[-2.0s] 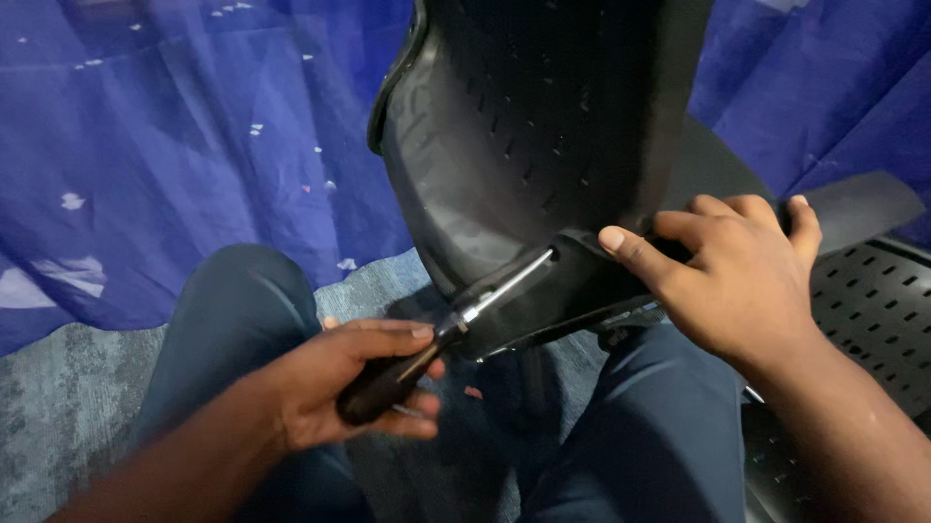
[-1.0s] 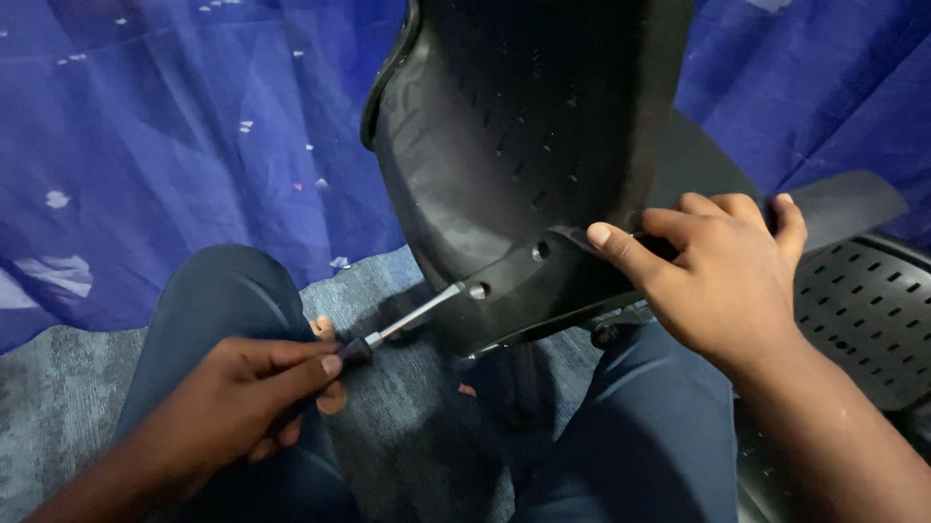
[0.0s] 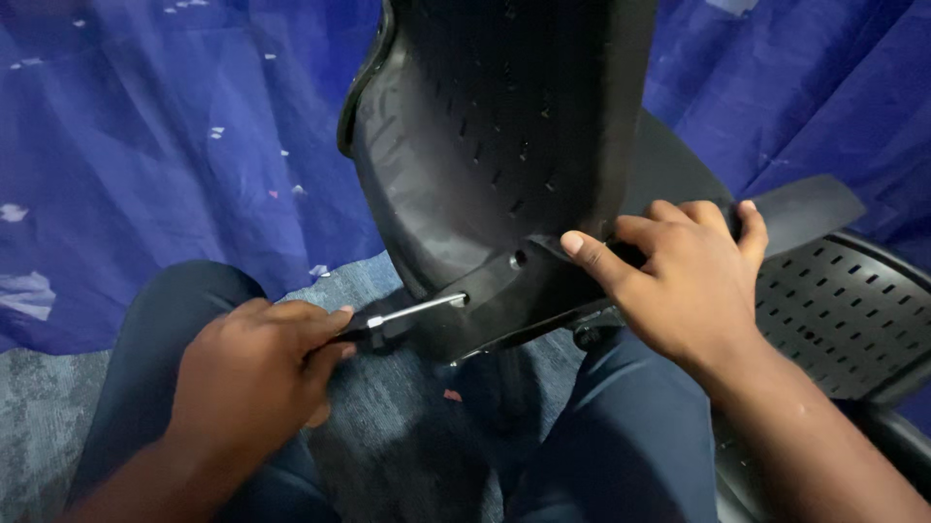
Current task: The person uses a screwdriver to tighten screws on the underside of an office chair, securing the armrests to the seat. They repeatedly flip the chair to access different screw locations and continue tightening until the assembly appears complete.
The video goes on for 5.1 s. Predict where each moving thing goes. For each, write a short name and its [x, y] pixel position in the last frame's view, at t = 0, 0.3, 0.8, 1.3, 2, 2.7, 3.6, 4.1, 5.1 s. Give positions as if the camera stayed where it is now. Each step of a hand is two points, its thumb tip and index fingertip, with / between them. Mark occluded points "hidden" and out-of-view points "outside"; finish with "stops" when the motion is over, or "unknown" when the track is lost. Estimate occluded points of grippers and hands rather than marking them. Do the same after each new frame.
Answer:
black-handled flathead screwdriver: [359, 328] [358, 337] [363, 351] [364, 361] [366, 346] [392, 311] [431, 293] [432, 305] [424, 312]
black swivel office chair with armrests: [524, 186] [527, 184] [530, 184] [526, 185] [517, 185] [529, 184] [538, 175] [533, 176] [580, 138]
left hand: [350, 338]/[354, 307] [352, 364]/[335, 385] [341, 357]/[337, 392] [330, 353]/[336, 385] [358, 379]/[354, 338] [382, 336]/[387, 321] [432, 313]/[424, 296] [411, 304]/[417, 331] [417, 329]/[419, 332]
right hand: [570, 242]/[617, 249] [563, 244]/[608, 253] [561, 241]/[606, 259] [561, 243]/[604, 256] [563, 237]/[609, 245] [562, 248]/[604, 260] [567, 222]/[608, 236] [567, 224]/[606, 234] [562, 255]/[630, 156]

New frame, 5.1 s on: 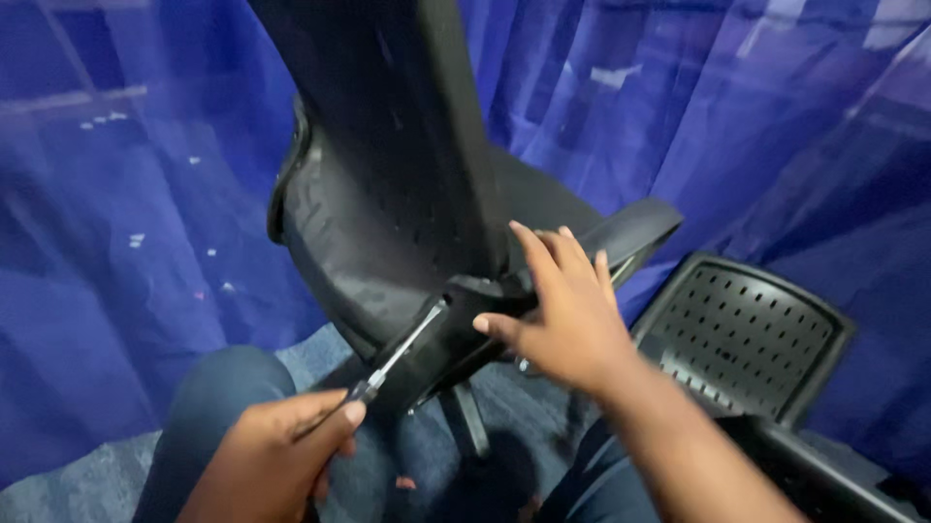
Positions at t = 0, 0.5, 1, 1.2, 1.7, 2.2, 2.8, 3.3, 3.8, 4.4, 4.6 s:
black-handled flathead screwdriver: [365, 389] [409, 379] [317, 387] [305, 371] [187, 325] [147, 389] [142, 344] [154, 244] [147, 265] [39, 284] outside
black swivel office chair with armrests: [444, 240] [444, 240] [450, 244] [434, 240] [416, 232] [354, 229] [375, 215] [397, 226] stops
left hand: [359, 407]/[362, 410] [390, 466]/[407, 378] [304, 468]/[313, 381] [295, 455]/[302, 368] [172, 391]/[197, 322] [134, 456]/[166, 374] [137, 423]/[151, 332] [173, 269]/[194, 253] [165, 265]/[198, 263] [62, 280]/[109, 267] outside/[10, 282]
right hand: [477, 316]/[516, 227] [433, 382]/[422, 365] [575, 311]/[568, 240] [536, 319]/[539, 238] [552, 264]/[560, 216] [429, 278]/[484, 244] [359, 291]/[401, 239] [505, 337]/[541, 229] [605, 357]/[662, 256] [519, 348]/[562, 235] [468, 340]/[505, 221]

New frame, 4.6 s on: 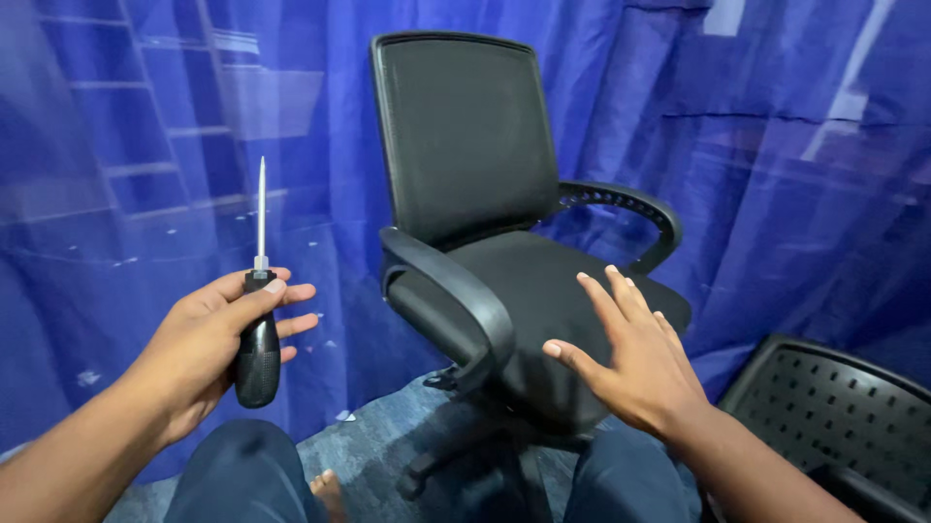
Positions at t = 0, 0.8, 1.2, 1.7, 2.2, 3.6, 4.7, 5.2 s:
black-handled flathead screwdriver: [260, 280] [292, 287] [348, 288] [561, 388] [622, 460] [642, 467] [774, 297] [747, 331]
black swivel office chair with armrests: [502, 269] [502, 269] [502, 269] [502, 269] [520, 262] [526, 266] [555, 270] [575, 267]
left hand: [276, 274]/[289, 277] [280, 272]/[325, 283] [339, 274]/[388, 277] [510, 351]/[535, 367] [473, 312]/[467, 272] [526, 321]/[496, 304] [393, 451]/[414, 386] [447, 410]/[468, 357]
right hand: [549, 351]/[582, 267] [680, 288]/[631, 304] [751, 315]/[664, 392] [539, 356]/[522, 368] [602, 436]/[597, 446] [619, 450]/[610, 451] [729, 299]/[751, 307] [694, 335]/[725, 343]

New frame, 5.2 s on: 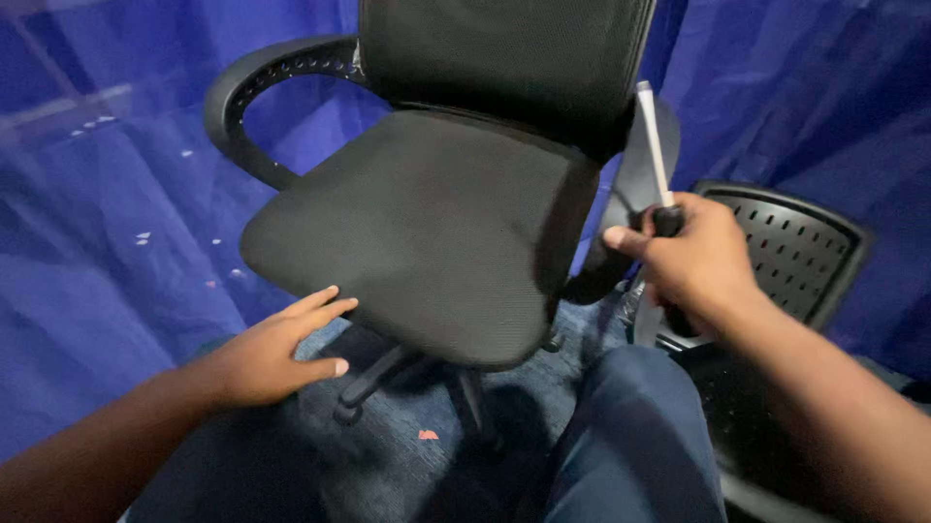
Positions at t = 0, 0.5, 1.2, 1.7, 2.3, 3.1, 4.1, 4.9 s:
black-handled flathead screwdriver: [668, 218] [651, 244] [716, 259] [745, 302] [870, 470] [573, 361] [588, 347] [706, 384]
black swivel office chair with armrests: [465, 167] [476, 181] [486, 184] [456, 218] [448, 220] [448, 220] [448, 220] [457, 191]
left hand: [341, 370]/[358, 300] [357, 382]/[368, 312] [308, 332]/[312, 293] [248, 328]/[256, 279] [169, 163]/[309, 188] outside/[36, 268] [444, 266]/[445, 261] [461, 339]/[504, 263]
right hand: [610, 232]/[644, 236] [598, 257]/[636, 273] [653, 271]/[683, 289] [636, 306]/[667, 314] [919, 402]/[778, 368] [521, 343]/[504, 329] [539, 357]/[548, 337] [669, 374]/[690, 359]

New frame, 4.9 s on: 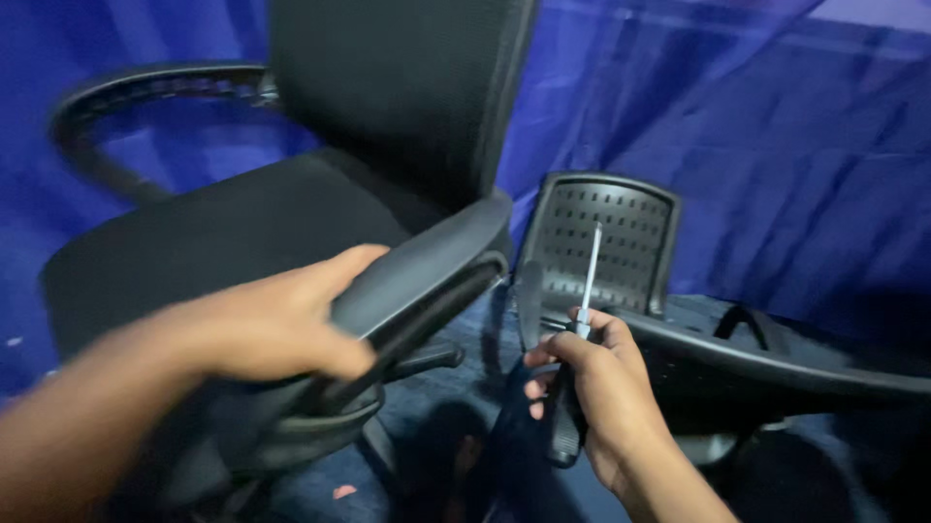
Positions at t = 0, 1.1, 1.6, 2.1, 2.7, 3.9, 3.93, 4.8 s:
black-handled flathead screwdriver: [577, 338] [378, 443] [342, 430] [322, 406] [373, 440] [304, 406] [303, 410] [304, 415]
black swivel office chair with armrests: [313, 218] [273, 240] [249, 251] [246, 260] [241, 247] [237, 250] stops
left hand: [351, 365]/[381, 278] [212, 356]/[163, 294] [171, 388]/[70, 372] [160, 394]/[54, 379] [156, 372]/[48, 354] [165, 370]/[102, 330] [165, 372]/[89, 340] [176, 379]/[115, 333]
right hand: [548, 340]/[563, 321] [386, 473]/[382, 435] [353, 462]/[346, 406] [330, 436]/[319, 389] [370, 459]/[375, 464] [310, 423]/[312, 442] [311, 424]/[312, 443] [314, 435]/[313, 455]

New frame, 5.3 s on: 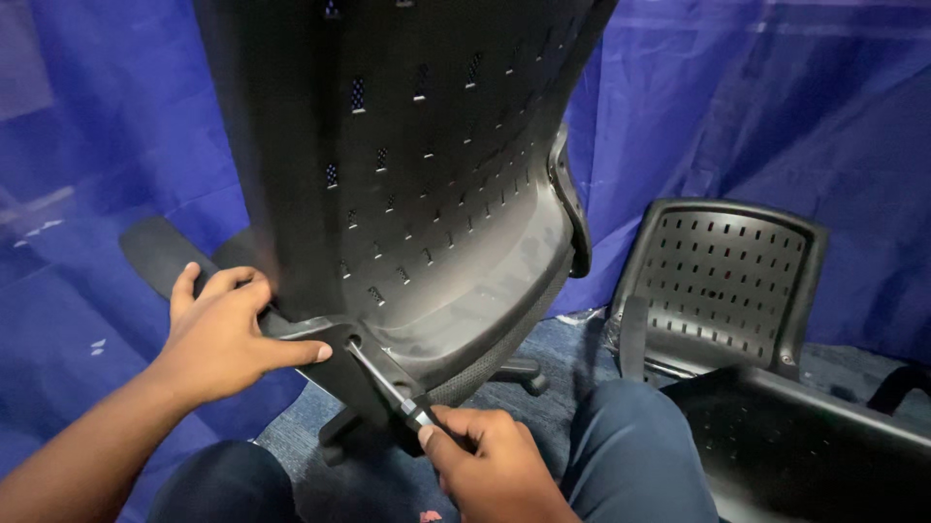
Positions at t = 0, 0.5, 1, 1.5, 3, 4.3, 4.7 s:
black-handled flathead screwdriver: [417, 418] [448, 406] [447, 408] [446, 406] [439, 419] [455, 391] [456, 409]
black swivel office chair with armrests: [375, 259] [388, 258] [388, 261] [392, 258] [386, 261] [396, 257] [405, 256]
left hand: [324, 361]/[277, 313] [347, 355]/[315, 279] [348, 355]/[315, 283] [348, 353]/[318, 281] [332, 361]/[277, 305] [358, 350]/[308, 290] [366, 349]/[323, 281]
right hand: [423, 434]/[413, 432] [459, 418]/[444, 440] [453, 419]/[454, 451] [456, 414]/[458, 451] [468, 433]/[439, 413] [473, 427]/[448, 377] [468, 429]/[450, 388]

